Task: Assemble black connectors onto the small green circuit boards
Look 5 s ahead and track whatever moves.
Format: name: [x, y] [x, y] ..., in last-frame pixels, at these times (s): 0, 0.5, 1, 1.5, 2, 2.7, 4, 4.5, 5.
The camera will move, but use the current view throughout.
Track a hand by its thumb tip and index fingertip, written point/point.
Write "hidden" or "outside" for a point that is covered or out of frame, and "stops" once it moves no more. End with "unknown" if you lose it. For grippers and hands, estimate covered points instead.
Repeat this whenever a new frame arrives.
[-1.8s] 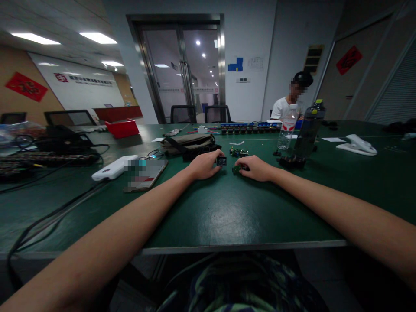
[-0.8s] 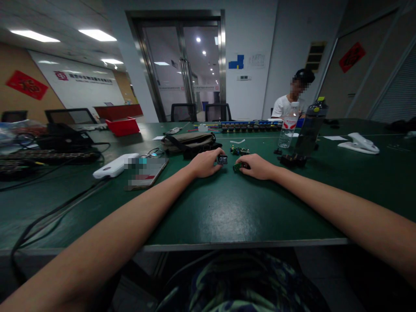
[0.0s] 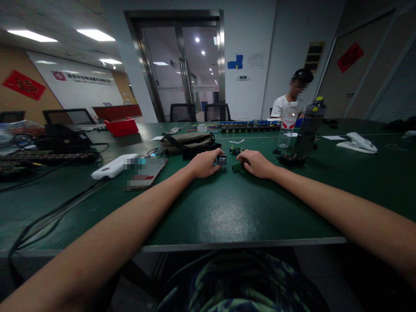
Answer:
right hand: [245, 164]/[236, 163] [248, 163]/[241, 163] [246, 163]/[242, 161] [246, 163]/[243, 162] [246, 161]/[243, 162] stops

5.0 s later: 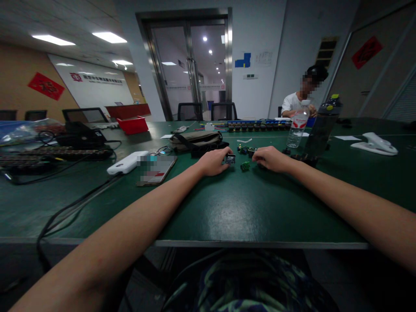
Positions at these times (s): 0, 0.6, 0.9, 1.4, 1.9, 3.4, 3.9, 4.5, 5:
right hand: [258, 161]/[252, 164] [258, 160]/[251, 162] [248, 165]/[244, 162] [248, 170]/[246, 169] stops

